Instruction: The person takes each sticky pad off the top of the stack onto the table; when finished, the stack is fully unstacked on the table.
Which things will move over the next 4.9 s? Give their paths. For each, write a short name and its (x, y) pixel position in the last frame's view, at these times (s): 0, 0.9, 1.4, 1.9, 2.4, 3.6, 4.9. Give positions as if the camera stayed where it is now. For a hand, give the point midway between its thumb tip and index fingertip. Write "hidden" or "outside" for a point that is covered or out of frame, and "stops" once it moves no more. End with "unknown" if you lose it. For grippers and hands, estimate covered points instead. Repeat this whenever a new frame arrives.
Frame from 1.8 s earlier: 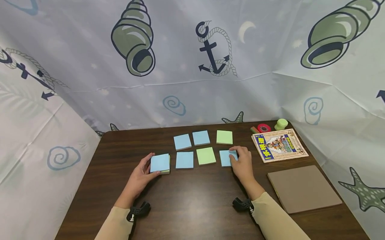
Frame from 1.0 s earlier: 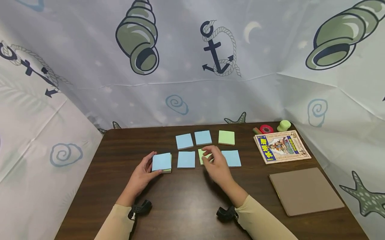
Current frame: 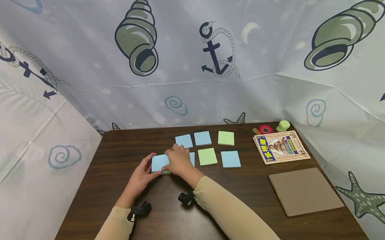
blue sticky pad: (161, 163) (161, 162) (159, 164) (170, 164) (182, 173) (184, 187) (183, 188)
right hand: (158, 160) (159, 160) (158, 160) (166, 159) (179, 168) (179, 179) (171, 170)

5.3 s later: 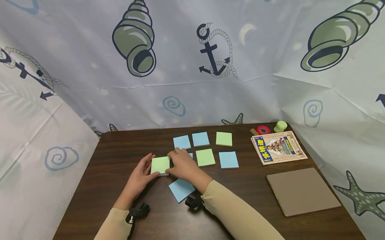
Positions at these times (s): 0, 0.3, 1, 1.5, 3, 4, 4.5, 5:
green sticky pad: (160, 165) (160, 165) (160, 165) (159, 165) (177, 154) (207, 178) (206, 182) (206, 184)
right hand: (162, 164) (159, 165) (160, 166) (159, 165) (177, 148) (206, 171) (204, 175) (204, 178)

